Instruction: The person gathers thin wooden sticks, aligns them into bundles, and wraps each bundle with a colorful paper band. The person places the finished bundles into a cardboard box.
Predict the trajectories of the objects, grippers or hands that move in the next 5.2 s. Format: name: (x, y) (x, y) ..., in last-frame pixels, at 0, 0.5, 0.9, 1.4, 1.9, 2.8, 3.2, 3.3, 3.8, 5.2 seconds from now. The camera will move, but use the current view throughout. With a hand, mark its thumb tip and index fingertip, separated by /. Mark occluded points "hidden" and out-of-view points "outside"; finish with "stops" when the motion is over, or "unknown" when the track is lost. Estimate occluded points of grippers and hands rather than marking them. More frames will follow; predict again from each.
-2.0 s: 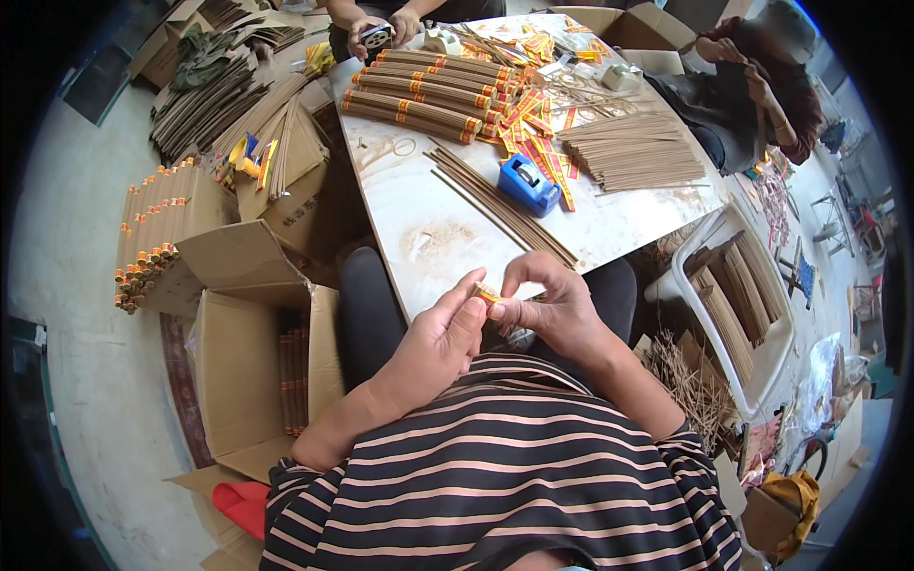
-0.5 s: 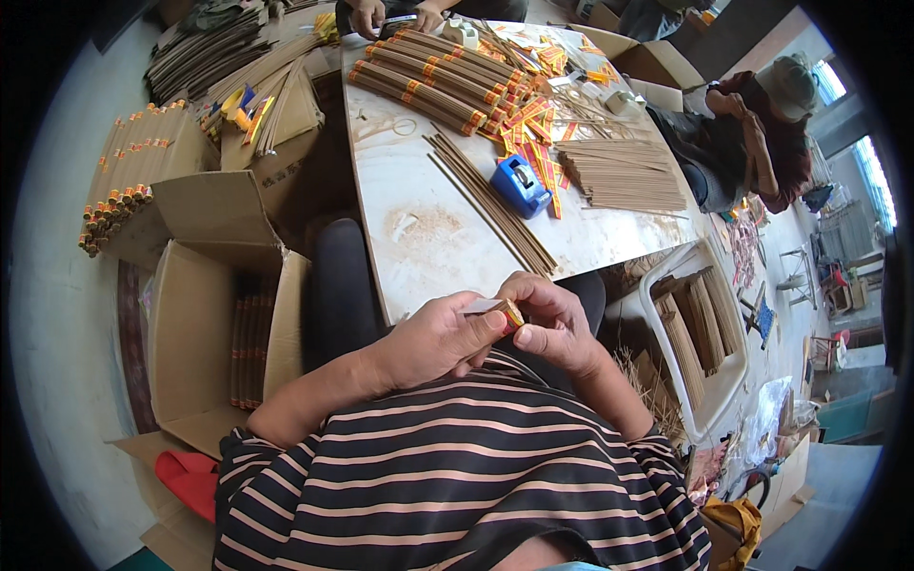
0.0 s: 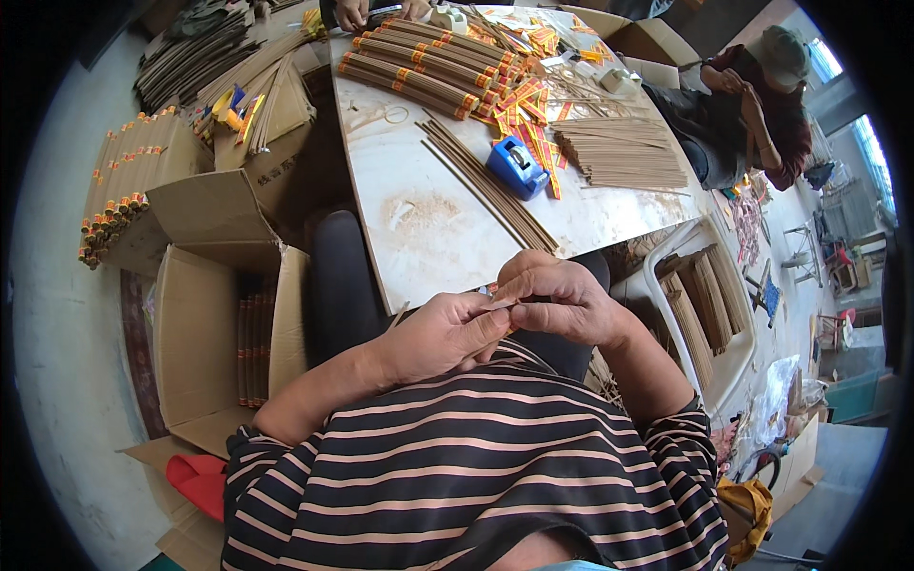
bundle of thin wooden sticks: (478, 337) (471, 352) (476, 353) (471, 288) (451, 325) (482, 292) (471, 324) (449, 339) (478, 286) (464, 276)
red and yellow paper band: (503, 308) (513, 336) (520, 340) (485, 274) (482, 279) (488, 287) (498, 290) (493, 289) (488, 273) (470, 272)
left hand: (508, 314)/(511, 342) (490, 304)/(509, 338) (511, 309)/(523, 333) (479, 274)/(488, 298) (469, 269)/(487, 282) (475, 292)/(476, 298) (490, 288)/(499, 312) (485, 278)/(498, 308) (484, 278)/(497, 288) (475, 273)/(482, 281)
right hand: (512, 319)/(498, 306) (524, 330)/(514, 325) (532, 327)/(523, 330) (487, 290)/(492, 296) (489, 292)/(497, 292) (500, 312)/(491, 279) (496, 314)/(498, 282) (491, 311)/(493, 280) (487, 294)/(489, 270) (547, 180)/(544, 184)

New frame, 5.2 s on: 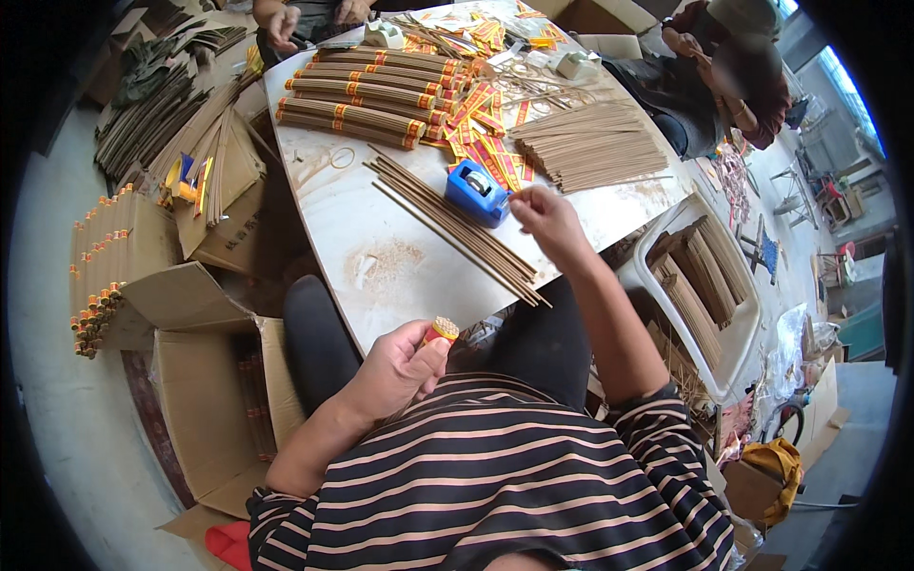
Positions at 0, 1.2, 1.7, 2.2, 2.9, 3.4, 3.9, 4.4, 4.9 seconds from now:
bundle of thin wooden sticks: (434, 340) (428, 334) (383, 385) (402, 349) (408, 347) (406, 348) (390, 400) (392, 399) (392, 391)
red and yellow paper band: (440, 334) (434, 329) (405, 326) (416, 323) (423, 325) (419, 328) (420, 332) stops
piece of clear tape: hidden (508, 210) (457, 320) (423, 328) (427, 327) hidden hidden hidden hidden
left hand: (444, 339)/(455, 338) (435, 335)/(444, 349) (420, 331)/(425, 333) (435, 338)/(432, 319) (436, 344)/(435, 325) (435, 347)/(437, 331) (401, 330)/(436, 313) (393, 321)/(436, 282) (389, 313)/(441, 266)
right hand: (511, 203)/(509, 206) (505, 208)/(507, 212) (463, 315)/(462, 312) (427, 338)/(433, 333) (435, 336)/(448, 336) (431, 333)/(448, 313) (420, 347)/(425, 305) (432, 354)/(413, 321) (436, 318)/(418, 292)

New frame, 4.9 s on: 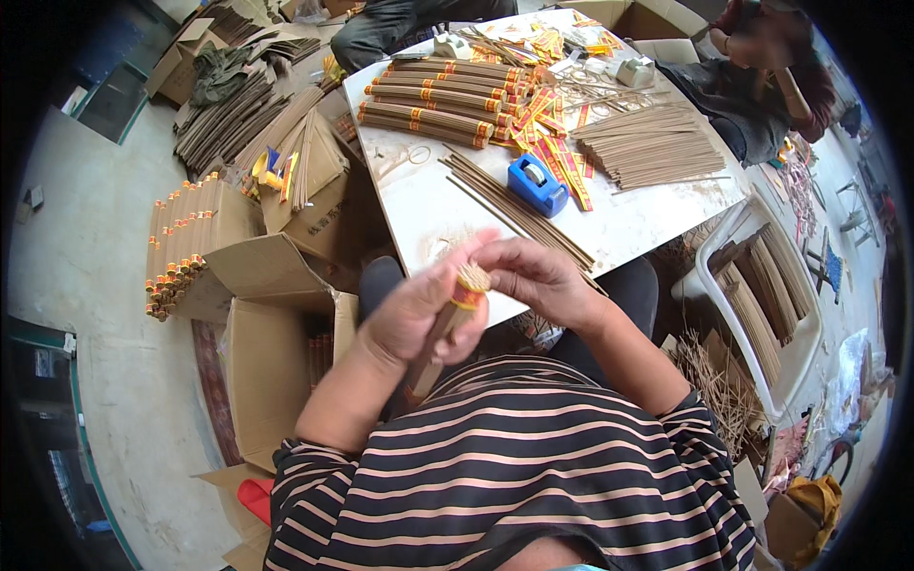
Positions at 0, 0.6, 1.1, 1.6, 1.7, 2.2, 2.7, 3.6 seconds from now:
bundle of thin wooden sticks: (441, 337) (418, 221) (416, 228) (387, 232) (388, 239) (388, 228) (415, 259) (499, 408)
red and yellow paper band: (468, 291) (346, 170) (316, 122) (285, 149) (293, 166) hidden hidden (526, 480)
left hand: (443, 260)/(496, 235) (396, 160)/(392, 172) (365, 145)/(384, 166) (354, 168)/(371, 184) (330, 199)/(330, 187) (383, 246)/(373, 232) (318, 215)/(343, 212) (404, 261)/(414, 274)
right hand: (489, 282)/(475, 258) (502, 275)/(507, 241) (455, 319)/(473, 317) (441, 312)/(463, 319) (439, 313)/(468, 320) (467, 221)/(441, 257) (423, 295)/(429, 265) (469, 405)/(491, 386)

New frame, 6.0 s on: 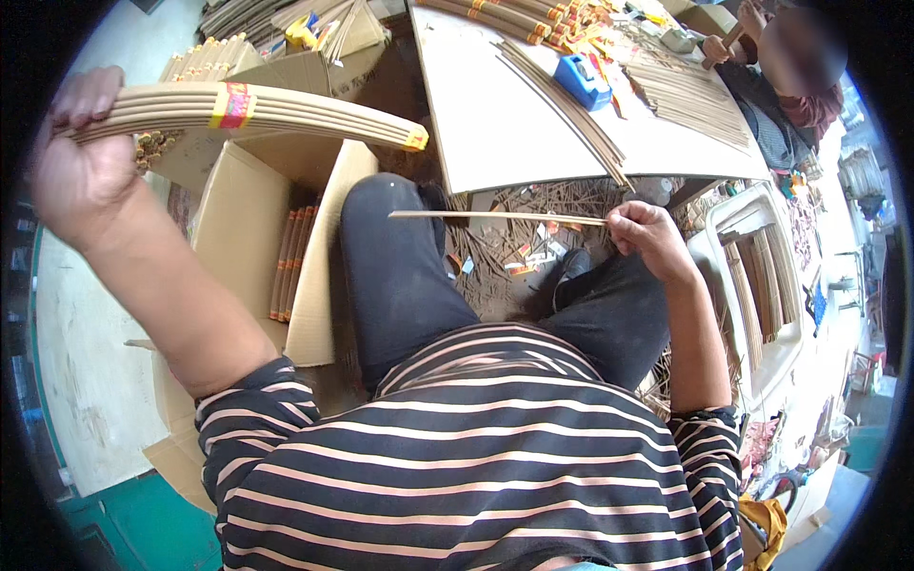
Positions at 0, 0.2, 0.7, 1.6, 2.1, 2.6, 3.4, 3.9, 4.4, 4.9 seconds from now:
bundle of thin wooden sticks: (236, 107) (264, 106) (358, 115) (486, 145) (496, 159) (509, 68) (520, 119) (519, 124) (510, 116) (515, 127)
red and yellow paper band: (416, 138) (452, 144) (500, 180) (564, 264) (565, 284) hidden hidden (579, 190) (549, 154) (548, 169)
single thin wooden stick: (507, 216) (551, 181) (564, 133) (544, 113) stops
red and yellow paper band: hidden hidden hidden hidden hidden hidden hidden hidden (598, 85) (617, 80)
right hand: (611, 217)/(610, 228) (636, 206)/(633, 217) (641, 184)/(636, 195) (490, 202)/(499, 212) (504, 229)/(517, 232) (483, 127)/(498, 110) (489, 181)/(491, 169) (617, 111)/(629, 116) (594, 75)/(604, 79) (619, 60)/(620, 65)

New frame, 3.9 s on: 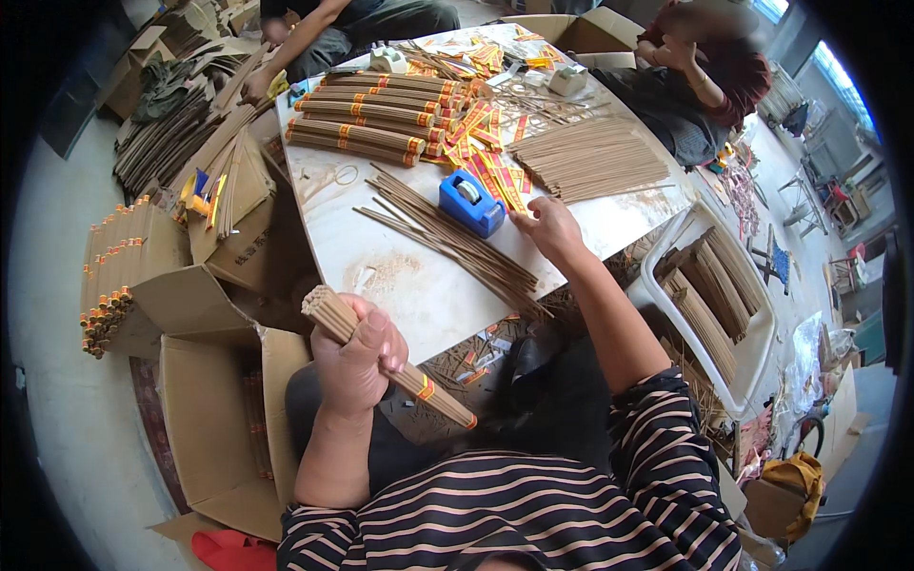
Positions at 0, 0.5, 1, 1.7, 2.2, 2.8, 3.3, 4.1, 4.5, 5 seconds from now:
bundle of thin wooden sticks: (397, 368) (391, 334) (400, 342) (403, 330) (406, 325) (404, 327) (404, 325) (402, 324) (401, 331) (416, 370)
red and yellow paper band: (471, 423) (438, 380) (441, 391) (445, 377) (447, 371) (442, 374) (441, 371) (430, 365) (426, 377) (462, 438)
red and yellow paper band: hidden hidden hidden hidden hidden hidden hidden (456, 165) (461, 147) (459, 275)
red and yellow paper band: hidden (493, 179) (510, 171) (519, 183) (517, 189) (529, 181) (516, 208) stops
left hand: (378, 311)/(370, 324) (387, 295)/(381, 306) (402, 297)/(394, 309) (402, 288)/(393, 301) (406, 286)/(398, 296) (406, 283)/(399, 297) (407, 282)/(400, 296) (408, 281)/(401, 292) (407, 281)/(401, 294) (415, 299)/(416, 259)
right hand: (518, 214)/(532, 210) (485, 171)/(498, 169) (507, 147)/(510, 152) (536, 172)/(533, 164) (517, 209)/(508, 196) (518, 165)/(520, 163) (512, 183)/(517, 180) (453, 171)/(480, 167) (475, 149)/(488, 150) (514, 291)/(516, 284)

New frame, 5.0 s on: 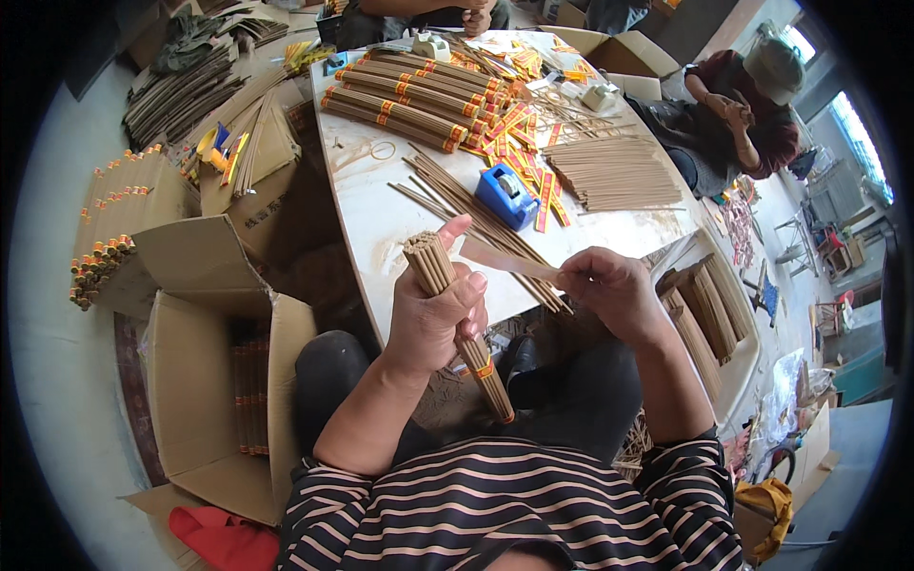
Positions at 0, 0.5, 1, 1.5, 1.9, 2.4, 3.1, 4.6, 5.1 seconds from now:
bundle of thin wooden sticks: (468, 347) (489, 388) (561, 442) (491, 426) (476, 419) (494, 414) (497, 407) (511, 411) (494, 396)
red and yellow paper band: (508, 261) (595, 380) (604, 413) (513, 417) (498, 411) (508, 402) (509, 400) (521, 404) (511, 389)
left hand: (482, 276)/(478, 239) (533, 402)/(531, 391) (607, 440)/(601, 418) (540, 441)/(506, 405) (510, 434)/(493, 396) (505, 414)/(505, 405) (502, 410)/(508, 418) (516, 412)/(512, 424) (509, 405)/(503, 407)
right hand: (559, 283)/(560, 278) (625, 441)/(556, 338) (607, 415)/(585, 411) (531, 433)/(530, 433) (508, 423)/(513, 422) (507, 420)/(520, 422) (509, 416)/(519, 414) (520, 425)/(538, 418) (518, 410)/(520, 398)

